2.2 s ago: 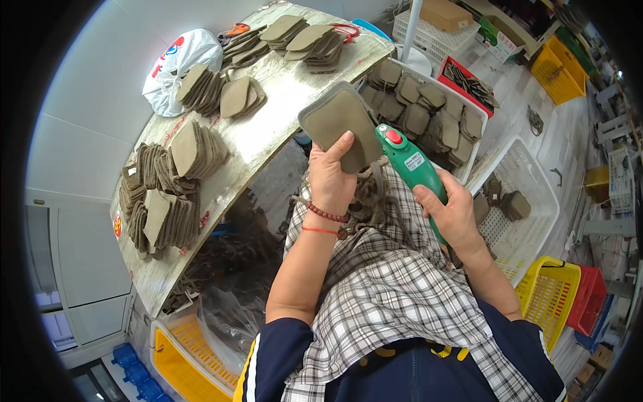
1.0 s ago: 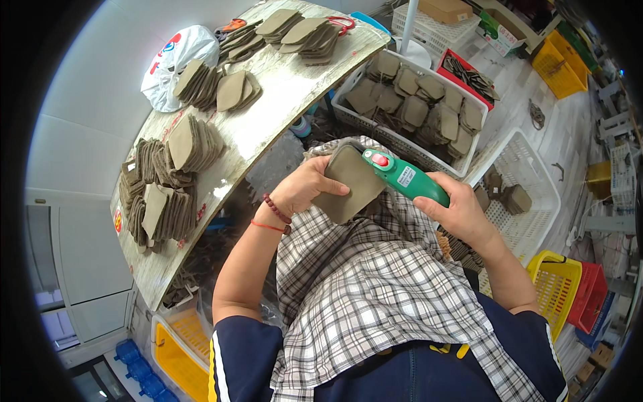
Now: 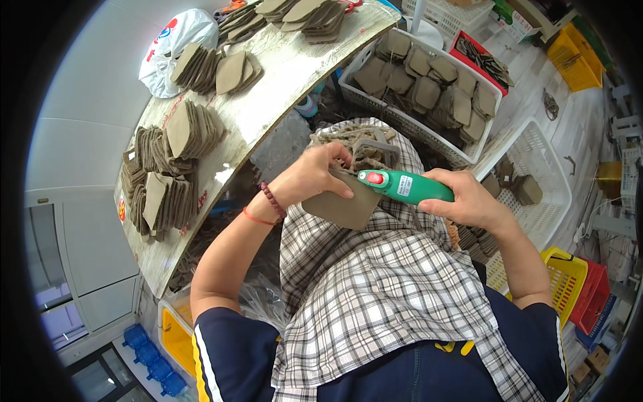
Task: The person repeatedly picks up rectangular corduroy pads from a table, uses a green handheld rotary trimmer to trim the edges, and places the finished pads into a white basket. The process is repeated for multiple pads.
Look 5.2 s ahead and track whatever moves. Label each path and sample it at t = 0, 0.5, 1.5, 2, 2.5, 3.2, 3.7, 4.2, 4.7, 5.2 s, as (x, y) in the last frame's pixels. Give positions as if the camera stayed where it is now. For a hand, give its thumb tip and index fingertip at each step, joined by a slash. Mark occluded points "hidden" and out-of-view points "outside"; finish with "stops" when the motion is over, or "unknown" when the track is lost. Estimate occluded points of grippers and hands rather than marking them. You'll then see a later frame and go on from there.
green handheld trimmer: (410, 188) (427, 201) (444, 212) (438, 220) (436, 213) (445, 227) (439, 229) (424, 222) (416, 193) (411, 123)
olive fabric pad: (343, 200) (330, 220) (347, 241) (334, 202) (351, 212) (345, 219) (350, 222) (358, 223) (373, 220) (224, 74)
left hand: (347, 193)/(347, 168) (328, 220)/(327, 201) (323, 249)/(338, 226) (312, 206)/(320, 191) (336, 208)/(335, 190) (331, 210)/(335, 201) (343, 211)/(345, 203) (357, 216)/(360, 205) (369, 210)/(372, 199) (220, 81)/(216, 80)
right hand: (423, 208)/(421, 185) (436, 220)/(436, 200) (452, 233)/(450, 210) (447, 242)/(449, 219) (443, 238)/(446, 214) (455, 250)/(456, 218) (451, 253)/(451, 216) (437, 247)/(436, 211) (431, 212)/(426, 185) (409, 130)/(412, 129)

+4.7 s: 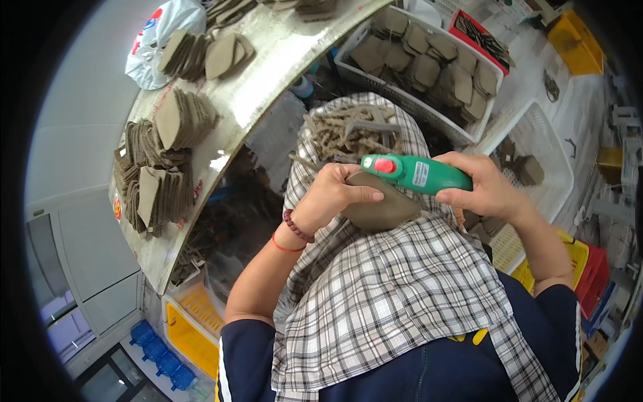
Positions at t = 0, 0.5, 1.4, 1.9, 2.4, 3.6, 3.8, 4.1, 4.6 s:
green handheld trimmer: (422, 175) (415, 102) (304, 34) (300, 30) stops
olive fabric pad: (380, 204) (215, 59) (220, 55) stops
stack of fur-backed pads: (506, 151) (506, 151) (506, 151) (506, 151) (507, 154) (529, 133) (511, 91) (406, 82) (265, 99)
left hand: (375, 193)/(377, 182) (210, 66)/(206, 65) (275, 82)/(262, 67) (276, 128)/(262, 103) (351, 99)/(342, 71) (362, 86)/(354, 67) (423, 79)/(426, 75) (371, 81)/(394, 74) (268, 91)/(267, 84)
right hand: (441, 195)/(434, 167) (415, 110)/(417, 108) (383, 61)/(388, 44) (501, 163)/(494, 161) (499, 163)/(498, 161) (525, 145)/(521, 140) (505, 112)/(486, 103) (408, 91)/(417, 91) (396, 61)/(391, 58)

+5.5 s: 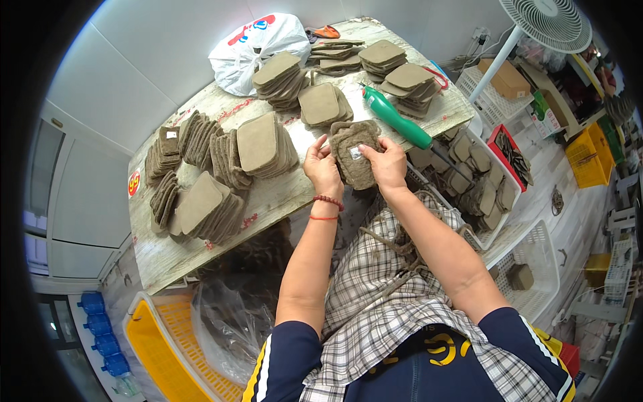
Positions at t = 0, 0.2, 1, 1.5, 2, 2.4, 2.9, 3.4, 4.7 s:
green handheld trimmer: (396, 120) (396, 120) (396, 120) (390, 110) (458, 206) (468, 228) (479, 228) (489, 225) (472, 243)
stack of fur-backed pads: (339, 151) (346, 148) (418, 172) stops
olive fabric pad: (360, 156) (402, 138) (359, 134) (337, 124) (369, 140) (394, 148) (420, 167) (433, 195) (421, 237)
left hand: (336, 152)/(325, 135) (332, 149)/(319, 137) (376, 152)/(359, 137) (329, 139)/(329, 129) (369, 150)/(356, 135) (393, 159)/(379, 141) (418, 181)/(407, 163) (426, 206)/(420, 186) (400, 238)/(405, 215)
right hand: (362, 147)/(371, 143) (409, 133)/(411, 130) (400, 124)/(406, 117) (392, 122)/(401, 117) (463, 224)/(457, 223) (470, 251)/(465, 244) (481, 250)/(474, 240) (492, 246)/(483, 241) (477, 265)/(473, 257)

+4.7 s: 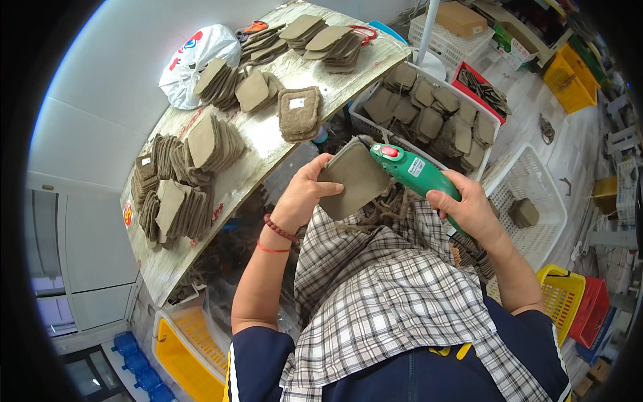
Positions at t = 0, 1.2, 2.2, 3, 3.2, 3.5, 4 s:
green handheld trimmer: (418, 173) (408, 187) (438, 165) (413, 166) (417, 166) (424, 161) (442, 154)
olive fabric pad: (353, 179) (348, 198) (254, 81) stops
olive fabric pad: (299, 110) (299, 110) (298, 104) (313, 96) (326, 96) (346, 108) (367, 134)
left hand: (342, 187)/(343, 164) (343, 188)/(342, 180) (315, 117)/(294, 106) (307, 109)/(308, 98) (321, 110)/(321, 99) (346, 121)/(342, 108) (365, 145)/(362, 127)
right hand: (429, 195)/(430, 189) (422, 208)/(421, 196) (445, 179)/(440, 179) (420, 183)/(417, 176) (424, 184)/(420, 175) (430, 178)/(424, 170) (450, 171)/(442, 168)

